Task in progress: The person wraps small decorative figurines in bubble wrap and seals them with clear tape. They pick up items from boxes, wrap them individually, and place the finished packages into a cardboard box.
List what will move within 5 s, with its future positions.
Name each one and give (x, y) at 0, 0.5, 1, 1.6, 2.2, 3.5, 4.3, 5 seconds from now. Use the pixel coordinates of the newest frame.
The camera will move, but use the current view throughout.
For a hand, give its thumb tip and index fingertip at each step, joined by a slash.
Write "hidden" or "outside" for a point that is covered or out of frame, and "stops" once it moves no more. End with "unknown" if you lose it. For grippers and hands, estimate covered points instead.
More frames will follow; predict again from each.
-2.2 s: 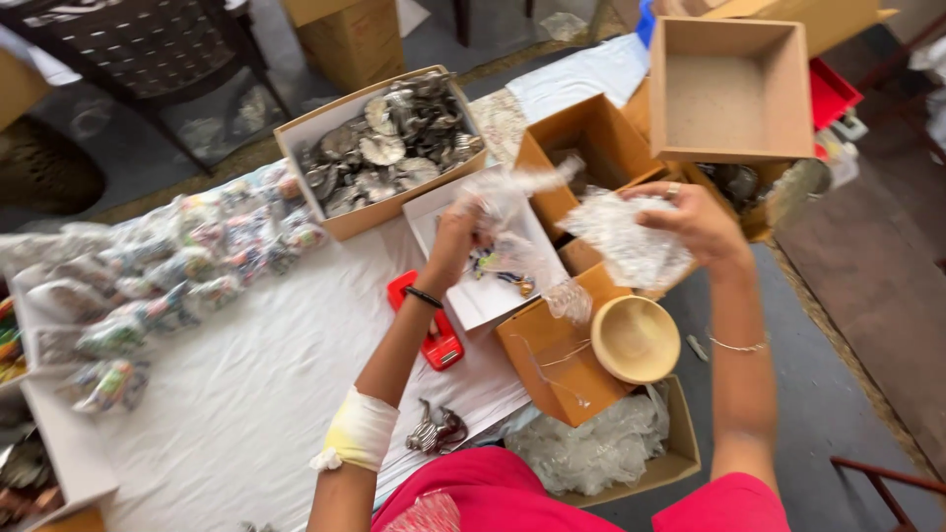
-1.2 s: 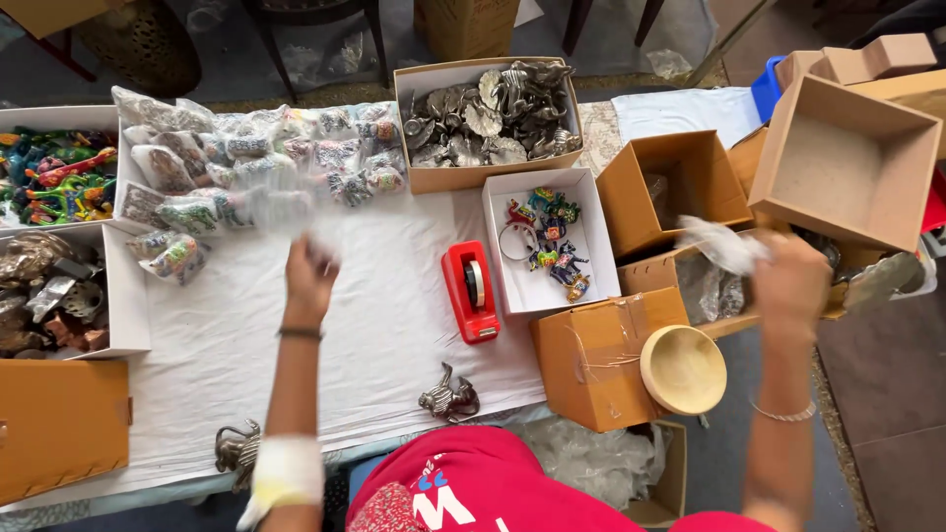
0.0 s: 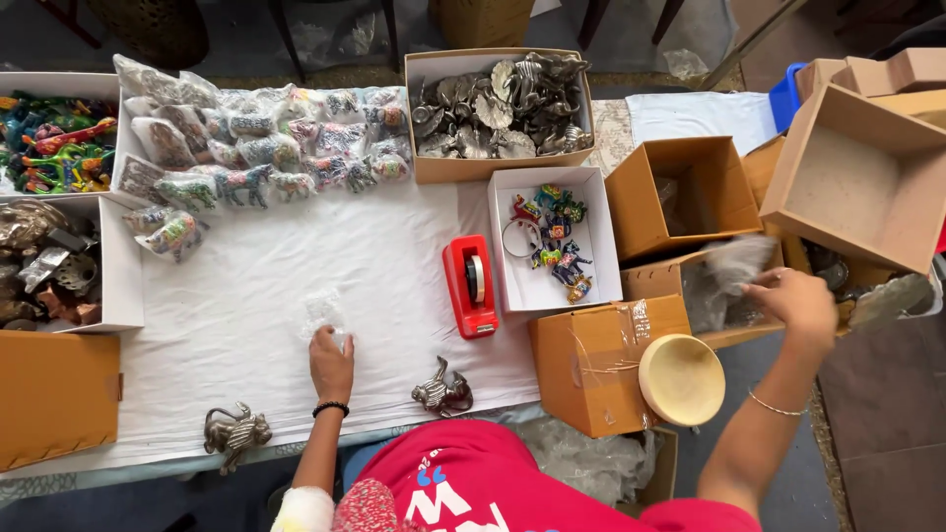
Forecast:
bundle of bubble wrap pieces: (732, 269) (724, 302) stops
small bubble wrap sheet: (324, 313) (332, 312) (328, 319) (333, 325) (333, 325) (333, 325) (345, 323) (352, 326)
small red painted animal figurine: (525, 208) (525, 208) (534, 212) (442, 284) (328, 338) (326, 343) (350, 318) (406, 289)
thin ring of clear tape: (520, 238) (520, 238) (520, 238) (491, 273) (503, 286) (582, 236) hidden hidden
left hand: (350, 337)/(329, 327) (364, 344)/(351, 325) (360, 345)/(346, 320) (420, 281)/(428, 277) (306, 320)/(313, 329) (317, 323)/(322, 332) (322, 302)/(331, 304) (359, 335)/(320, 301)
right hand: (740, 283)/(754, 275) (530, 231)/(550, 217) (532, 207)/(550, 205) (502, 244)/(503, 238) (523, 260)/(533, 253) (575, 237)/(584, 236) (346, 312)/(351, 297) (396, 290)/(403, 276)

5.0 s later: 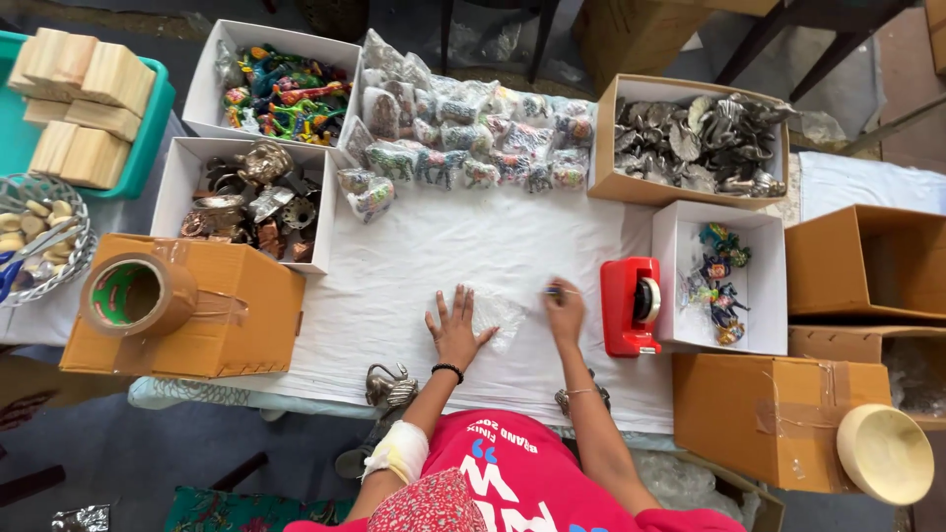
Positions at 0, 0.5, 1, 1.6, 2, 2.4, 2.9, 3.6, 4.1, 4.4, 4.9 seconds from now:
small bubble wrap sheet: (492, 318) (489, 315) (480, 312) (480, 306) (490, 308) (493, 307) stops
small red painted animal figurine: (556, 293) (498, 316) (487, 308) (488, 301) (486, 303) (494, 299) stops
left hand: (498, 328)/(469, 287) (493, 329)/(486, 292) (462, 308)/(467, 293) (458, 296)/(451, 296) (477, 298)/(462, 293) (490, 305)/(485, 298) (498, 297)/(492, 298) (502, 323)/(493, 309) (496, 311)/(494, 308) (494, 306)/(495, 307) (487, 297)/(491, 283)
right hand: (544, 292)/(554, 279) (504, 301)/(500, 295) (490, 296)/(496, 288) (498, 290)/(498, 287) (509, 308)/(529, 301) (496, 305)/(502, 297) (508, 308)/(500, 295) (505, 302)/(503, 283) (504, 297)/(507, 281) stops

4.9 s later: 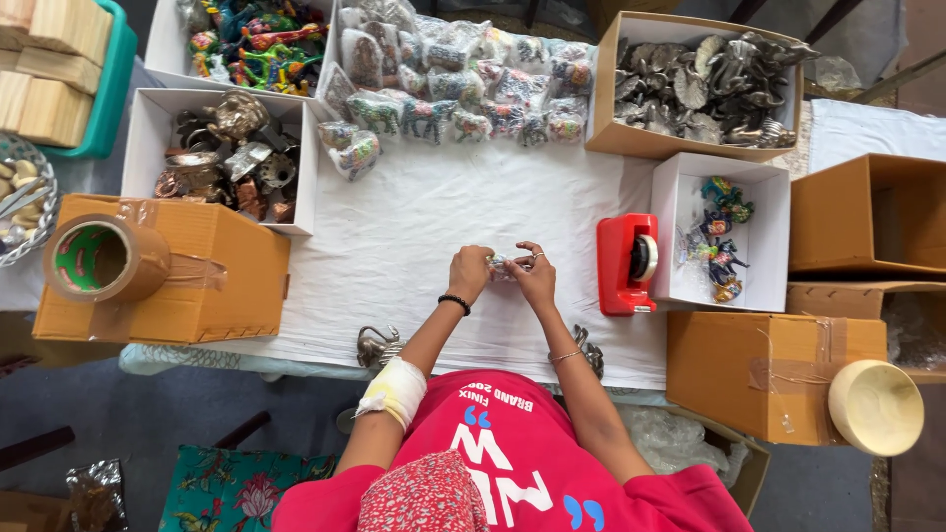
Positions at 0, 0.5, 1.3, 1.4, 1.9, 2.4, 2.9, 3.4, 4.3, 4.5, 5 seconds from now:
left hand: (489, 263)/(493, 249) (494, 272)/(495, 260) (500, 260)/(496, 254) (503, 261)/(496, 251) (495, 257)/(493, 252) (485, 261)/(487, 259) (497, 287)/(491, 279) (477, 287)/(494, 274) (489, 279)/(499, 275) (499, 297)/(502, 275) (500, 284)/(500, 280)
right hand: (505, 261)/(518, 245) (664, 294)/(680, 286) (647, 315)/(673, 306) (637, 324)/(659, 312) (505, 268)/(512, 253) (497, 263)/(520, 223) (518, 252)/(523, 234) (533, 294)/(530, 277) (508, 281)/(515, 264) (509, 276)/(523, 259) (588, 286)/(598, 277)

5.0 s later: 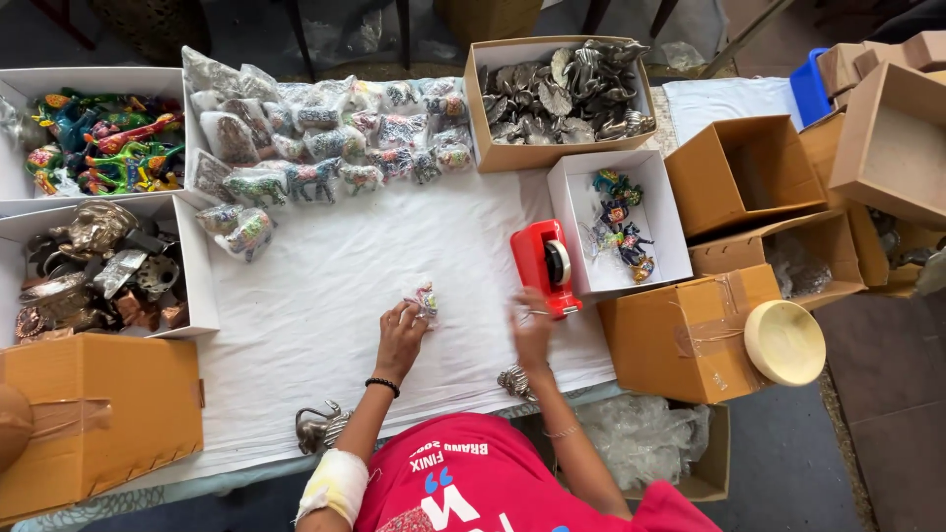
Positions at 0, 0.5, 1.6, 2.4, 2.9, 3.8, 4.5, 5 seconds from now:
small bubble wrap sheet: (426, 304) (429, 302) (420, 289) (428, 289) (424, 278) (424, 290) (426, 314) (434, 326)
small red painted animal figurine: (426, 303) (429, 302) (422, 288) (428, 289) (424, 278) (424, 290) (426, 314) (434, 326)
left hand: (427, 325)/(426, 321) (424, 323)/(426, 323) (427, 301)/(424, 303) (421, 312)/(428, 299) (436, 309)/(430, 294) (426, 290)/(393, 267) (423, 301)/(427, 302) (414, 320)/(431, 308)
right hand: (508, 306)/(515, 296) (575, 293)/(581, 277) (471, 328)/(477, 299) (434, 308)/(426, 298) (435, 304)/(425, 295) (432, 310)/(444, 255) (432, 296)/(443, 264) (437, 310)/(451, 284)

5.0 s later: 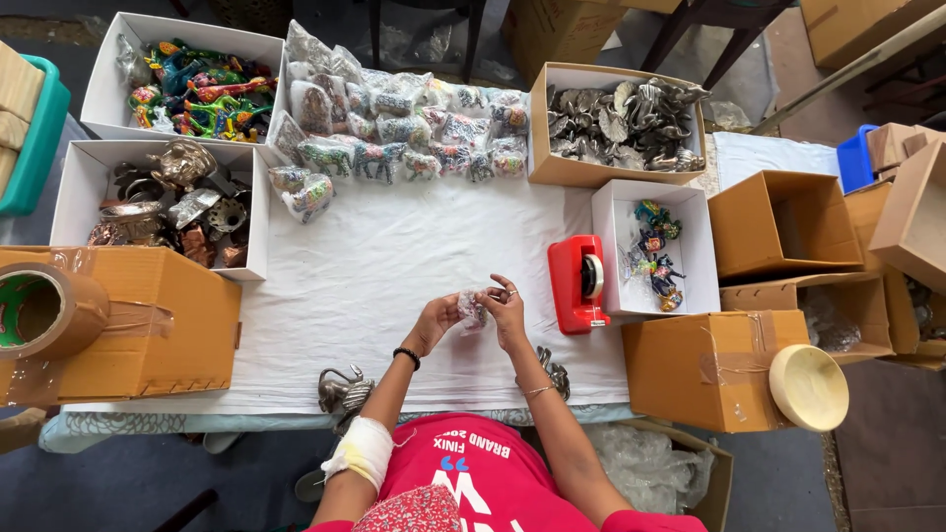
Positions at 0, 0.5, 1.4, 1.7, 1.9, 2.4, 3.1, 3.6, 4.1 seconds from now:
small bubble wrap sheet: (471, 310) (465, 315) (477, 311) (483, 316) (479, 320) (475, 320) (478, 326) (473, 330) (477, 335)
small red painted animal figurine: (471, 310) (465, 315) (477, 311) (483, 317) (479, 321) (475, 323) (478, 328) (473, 333) (476, 338)
left hand: (456, 300)/(471, 293) (463, 297)/(461, 290) (468, 319)/(472, 301) (480, 316)/(479, 301) (479, 310)/(479, 306) (472, 310)/(476, 301) (470, 306)/(477, 310) (474, 307)/(483, 318) (475, 335)/(486, 321)
right hand: (477, 295)/(491, 275) (479, 297)/(489, 278) (490, 312)/(487, 294) (492, 318)/(499, 306) (490, 316)/(505, 299) (484, 311)/(498, 286) (494, 312)/(518, 286) (500, 308)/(513, 286) (482, 317)/(496, 289)

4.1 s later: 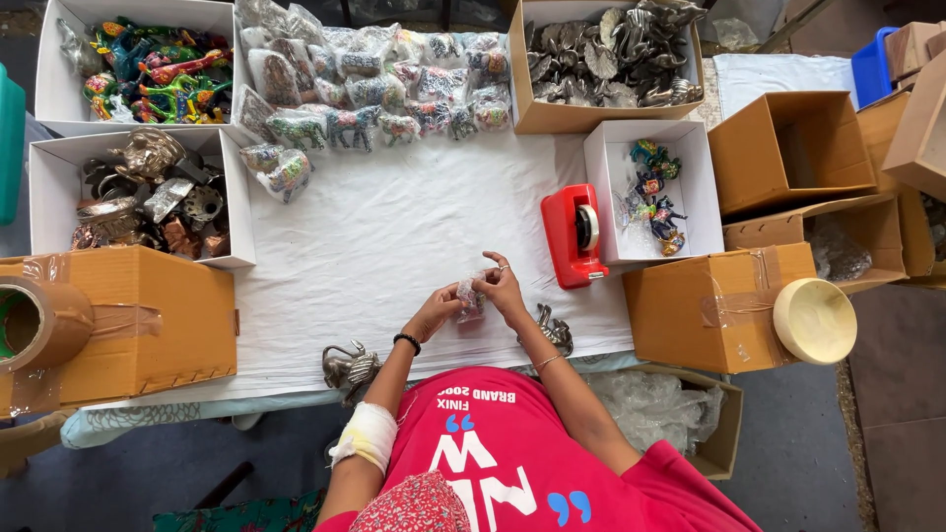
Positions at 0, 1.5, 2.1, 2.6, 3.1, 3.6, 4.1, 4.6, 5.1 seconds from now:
small bubble wrap sheet: (469, 301) (466, 301) (469, 306) (460, 311) (460, 311) (458, 311) (459, 314) stops
small red painted animal figurine: (469, 304) (466, 303) (469, 309) (460, 314) stops
right hand: (472, 283)/(485, 253) (479, 263)/(476, 258) (475, 279)/(475, 245) (473, 287)/(442, 262) (458, 291)/(470, 273) (472, 284)/(469, 272) (499, 283)/(480, 271) (478, 290)/(461, 282) (470, 302)/(464, 275)

